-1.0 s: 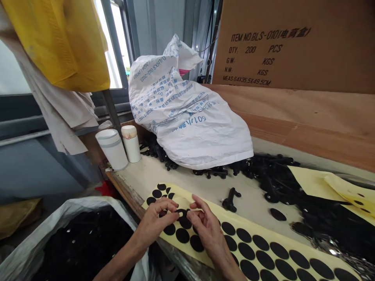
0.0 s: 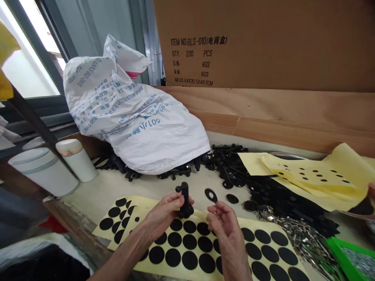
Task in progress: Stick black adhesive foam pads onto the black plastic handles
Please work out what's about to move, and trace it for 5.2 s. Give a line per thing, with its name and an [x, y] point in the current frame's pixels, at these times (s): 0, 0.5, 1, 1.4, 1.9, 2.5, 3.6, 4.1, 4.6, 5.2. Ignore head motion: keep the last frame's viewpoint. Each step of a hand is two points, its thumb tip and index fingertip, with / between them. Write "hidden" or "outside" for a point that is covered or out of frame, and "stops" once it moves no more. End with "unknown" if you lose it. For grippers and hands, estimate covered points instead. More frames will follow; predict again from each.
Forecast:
black plastic handle: [185, 200] [170, 216] [174, 216] [172, 214] [175, 215] [175, 215] [172, 216] [169, 216] [150, 232] hidden
black foam ring pad: [211, 195] [194, 197] [180, 227] [182, 226] [179, 227] [179, 227] [180, 227] [175, 228] [153, 249] hidden
left hand: [187, 196]/[193, 199] [171, 214]/[175, 209] [172, 211]/[177, 209] [171, 209]/[176, 207] [173, 210]/[179, 208] [173, 211]/[179, 208] [179, 220]/[177, 211] [174, 217]/[176, 213] [152, 232]/[156, 231] [113, 272]/[124, 256]
right hand: [210, 211]/[214, 205] [192, 225]/[198, 208] [188, 224]/[189, 240] [190, 223]/[191, 238] [187, 224]/[189, 238] [186, 223]/[187, 236] [186, 225]/[188, 236] [194, 223]/[188, 217] [160, 260]/[155, 235] [135, 249]/[131, 252]

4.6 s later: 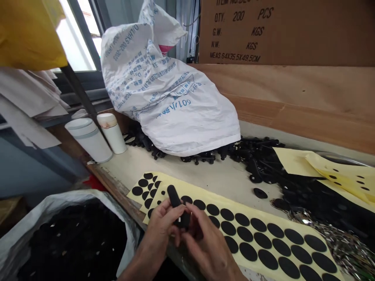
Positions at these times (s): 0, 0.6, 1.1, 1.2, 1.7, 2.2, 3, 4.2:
black foam ring pad: [151, 213] [151, 213] [151, 213] [151, 213] [153, 219] [160, 208] hidden [223, 196]
left hand: [183, 205]/[185, 205] [145, 229]/[154, 219] [159, 236]/[159, 211] [159, 235]/[160, 212] [149, 231]/[154, 212] [156, 213]/[156, 218] [204, 163]/[207, 158] [201, 189]/[201, 191]
right hand: [190, 230]/[185, 208] [163, 216]/[159, 218] unknown

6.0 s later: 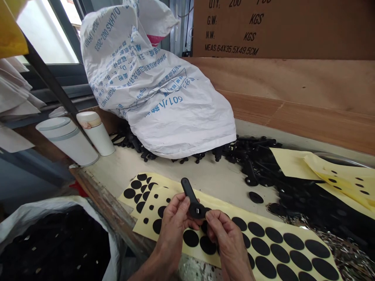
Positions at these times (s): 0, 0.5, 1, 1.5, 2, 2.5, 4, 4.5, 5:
black plastic handle: [192, 198] [192, 199] [191, 198] [191, 198] [191, 197] [191, 197] [189, 200] [187, 206] hidden
black foam ring pad: [198, 211] [198, 211] [197, 210] [198, 210] [198, 210] [198, 210] [197, 213] [192, 222] hidden
left hand: [190, 198]/[192, 198] [191, 198]/[193, 199] [190, 196]/[191, 197] [190, 197]/[192, 198] [191, 197]/[193, 198] [190, 197]/[192, 197] [194, 203]/[194, 197] [190, 208]/[191, 203] [63, 242]/[71, 233]
right hand: [208, 211]/[207, 226] [207, 210]/[207, 226] [206, 209]/[206, 223] [207, 209]/[207, 223] [206, 210]/[206, 224] [206, 208]/[206, 223] [214, 209]/[209, 214] [201, 212]/[192, 213] [179, 215]/[174, 211]

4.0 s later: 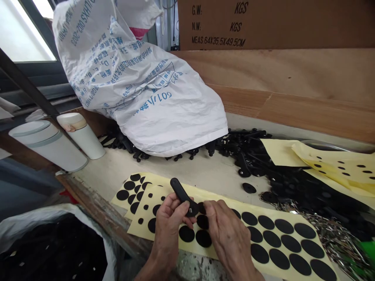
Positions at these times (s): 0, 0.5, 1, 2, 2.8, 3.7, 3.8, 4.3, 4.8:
black plastic handle: [183, 197] [181, 204] hidden hidden hidden hidden hidden hidden hidden
black plastic handle: hidden hidden hidden hidden hidden hidden hidden [214, 188] [197, 198]
black foam ring pad: [192, 209] [187, 219] hidden hidden hidden hidden hidden hidden hidden
black foam ring pad: [157, 210] [157, 210] [157, 210] [163, 222] [192, 206] [208, 193] [210, 191] [253, 174] [220, 180]
left hand: [188, 200]/[188, 194] [183, 205]/[185, 200] [49, 256]/[59, 245] [142, 232]/[148, 223] [186, 202]/[187, 211] [198, 149]/[198, 142] [204, 159]/[202, 152] [215, 191]/[215, 196] [205, 201]/[205, 194]
right hand: [208, 203]/[204, 209] [195, 208]/[187, 210] [173, 213]/[169, 210] [159, 222]/[157, 228] [200, 203]/[202, 213] unknown

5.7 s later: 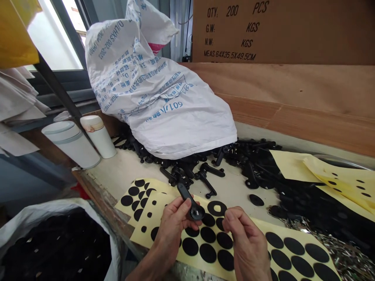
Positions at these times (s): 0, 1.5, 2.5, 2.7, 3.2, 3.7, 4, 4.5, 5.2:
black plastic handle: [189, 201] [190, 200] [189, 200] [189, 200] [190, 202] [197, 209] [191, 209] [178, 215] hidden
black foam ring pad: [217, 208] [198, 211] [197, 211] [198, 211] [200, 212] [204, 222] [199, 222] [186, 229] hidden
left hand: [192, 198]/[197, 203] [193, 197]/[198, 199] [192, 197]/[196, 197] [191, 198]/[196, 197] [200, 209]/[195, 198] [202, 213]/[203, 207] [196, 212]/[199, 208] [183, 216]/[187, 213] [128, 246]/[136, 234]
right hand: [223, 210]/[223, 227] [206, 208]/[205, 221] [206, 208]/[205, 221] [206, 208]/[205, 220] [206, 212]/[205, 219] [216, 209]/[209, 218] [217, 206]/[206, 210] [187, 236]/[185, 220] [168, 239]/[162, 235]

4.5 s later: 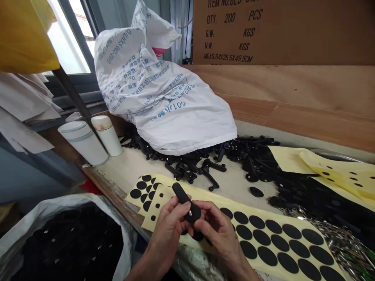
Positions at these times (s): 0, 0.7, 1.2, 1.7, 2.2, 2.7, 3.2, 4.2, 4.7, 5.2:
black plastic handle: hidden hidden hidden hidden hidden hidden [222, 203] [203, 192] stops
black foam ring pad: [165, 222] [165, 222] [165, 222] [173, 239] [188, 212] [229, 194] [243, 177] [214, 204] [210, 203] [214, 202]
left hand: [191, 202]/[193, 200] [141, 231]/[147, 221] [166, 260]/[167, 224] [151, 251]/[155, 224] [181, 209]/[181, 217] [190, 178]/[193, 169] [220, 215]/[218, 196] [202, 195]/[205, 189] [204, 196]/[207, 186] [202, 193]/[206, 187]
right hand: [194, 219]/[192, 206] [176, 225]/[171, 222] [175, 223]/[170, 226] [171, 247]/[166, 249] [194, 211]/[195, 219] [237, 199]/[237, 206] [228, 200]/[241, 185] [221, 203]/[221, 215] [218, 205]/[217, 216] [222, 202]/[221, 213]

